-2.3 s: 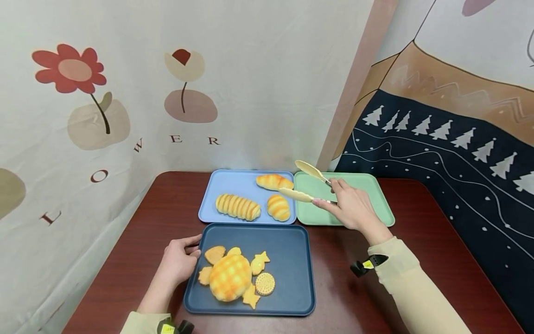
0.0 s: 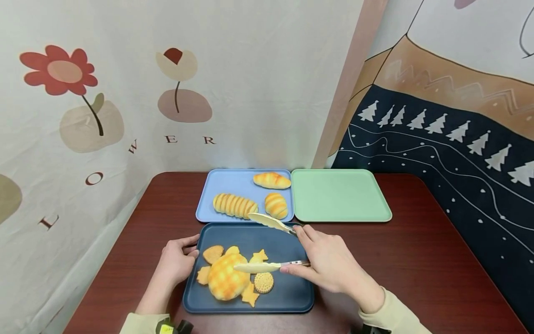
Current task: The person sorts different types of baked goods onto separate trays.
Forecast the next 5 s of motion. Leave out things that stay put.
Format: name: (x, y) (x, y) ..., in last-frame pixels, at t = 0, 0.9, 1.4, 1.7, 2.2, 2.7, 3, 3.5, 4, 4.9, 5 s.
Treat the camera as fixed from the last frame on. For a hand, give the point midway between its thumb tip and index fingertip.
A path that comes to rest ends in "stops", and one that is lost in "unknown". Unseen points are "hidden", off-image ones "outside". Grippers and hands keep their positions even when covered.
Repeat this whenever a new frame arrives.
cream-tipped metal tongs: (282, 248) (270, 271) (267, 275) (267, 274) (267, 275) (268, 274) (268, 272) (271, 263) (273, 248) (272, 227) (273, 224)
round checkered bun: (229, 277) (229, 277) (229, 277) (229, 277) (228, 276) (228, 276) (227, 273) (229, 264) (232, 246) (232, 224) (234, 221)
right hand: (280, 249) (266, 271) (264, 276) (264, 275) (264, 276) (264, 276) (264, 275) (268, 266) (272, 254) (271, 231) (272, 229)

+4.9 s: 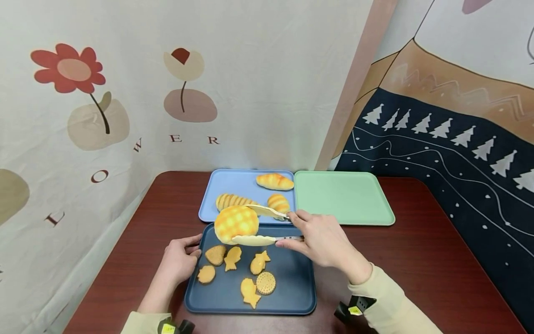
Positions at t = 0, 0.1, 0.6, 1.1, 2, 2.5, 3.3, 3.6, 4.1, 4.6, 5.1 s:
cream-tipped metal tongs: (276, 228) (277, 225) (278, 212) (276, 204) (266, 192) (260, 185) (256, 182) (256, 182) (256, 181) (258, 179) (264, 182)
round checkered bun: (236, 225) (238, 221) (241, 208) (240, 200) (237, 187) (234, 180) stops
right hand: (275, 233) (276, 230) (276, 216) (273, 208) (268, 202) (259, 192) (254, 189) (255, 191) (255, 189) (256, 183) (264, 183)

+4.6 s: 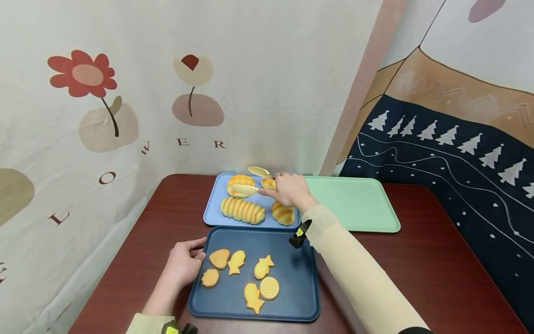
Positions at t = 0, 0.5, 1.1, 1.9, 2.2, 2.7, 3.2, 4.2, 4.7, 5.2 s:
cream-tipped metal tongs: (263, 183) (269, 186) (280, 197) (292, 217) (298, 232) (301, 259) (305, 277) (305, 287) (304, 288) (308, 282)
right hand: (261, 187) (269, 187) (282, 197) (293, 222) (297, 237) (300, 262) (303, 281) (304, 291) (304, 291) (308, 288)

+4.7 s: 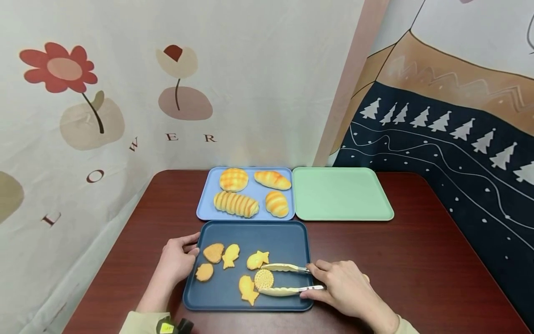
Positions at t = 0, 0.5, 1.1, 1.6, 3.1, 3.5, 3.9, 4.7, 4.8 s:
cream-tipped metal tongs: (298, 280) (301, 273) (314, 250) (322, 236) (338, 213) (338, 212) (337, 215) (323, 222) (321, 224)
round patterned biscuit: (264, 279) (267, 272) (279, 245) (287, 228) (313, 206) stops
right hand: (297, 283) (301, 279) (314, 255) (321, 240) (337, 218) (338, 218) (335, 227) (323, 228) (321, 228)

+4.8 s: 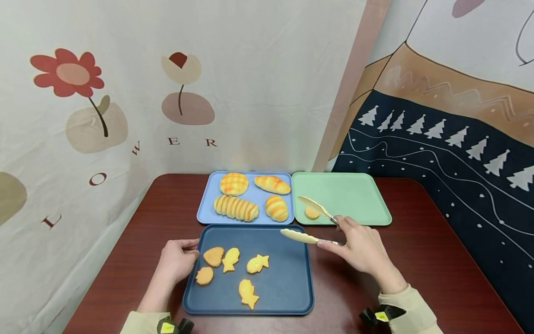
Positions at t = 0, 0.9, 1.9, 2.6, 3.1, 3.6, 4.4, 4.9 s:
cream-tipped metal tongs: (320, 227) (300, 249) (294, 263) (293, 265) (298, 261) (311, 247) (345, 222) (354, 221)
fish-shaped biscuit: (257, 263) (257, 263) (257, 263) (257, 264) (261, 257) (275, 241) (317, 209) (330, 207)
right hand: (320, 232) (298, 253) (292, 266) (291, 268) (297, 266) (310, 254) (346, 230) (354, 228)

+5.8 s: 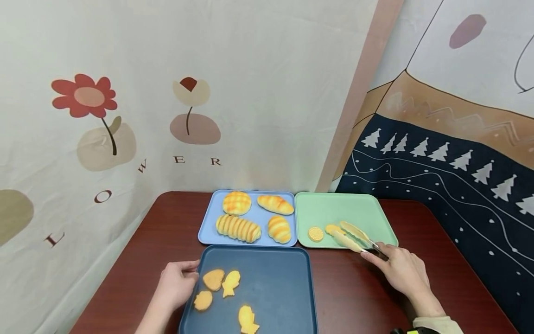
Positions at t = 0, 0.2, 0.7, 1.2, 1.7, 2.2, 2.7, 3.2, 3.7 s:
cream-tipped metal tongs: (360, 240) (360, 240) (354, 241) (334, 253) (309, 278) (295, 292) (285, 306) (282, 311) hidden
right hand: (360, 251) (361, 248) (354, 256) (332, 260) (308, 282) (294, 295) (283, 309) (280, 314) unknown

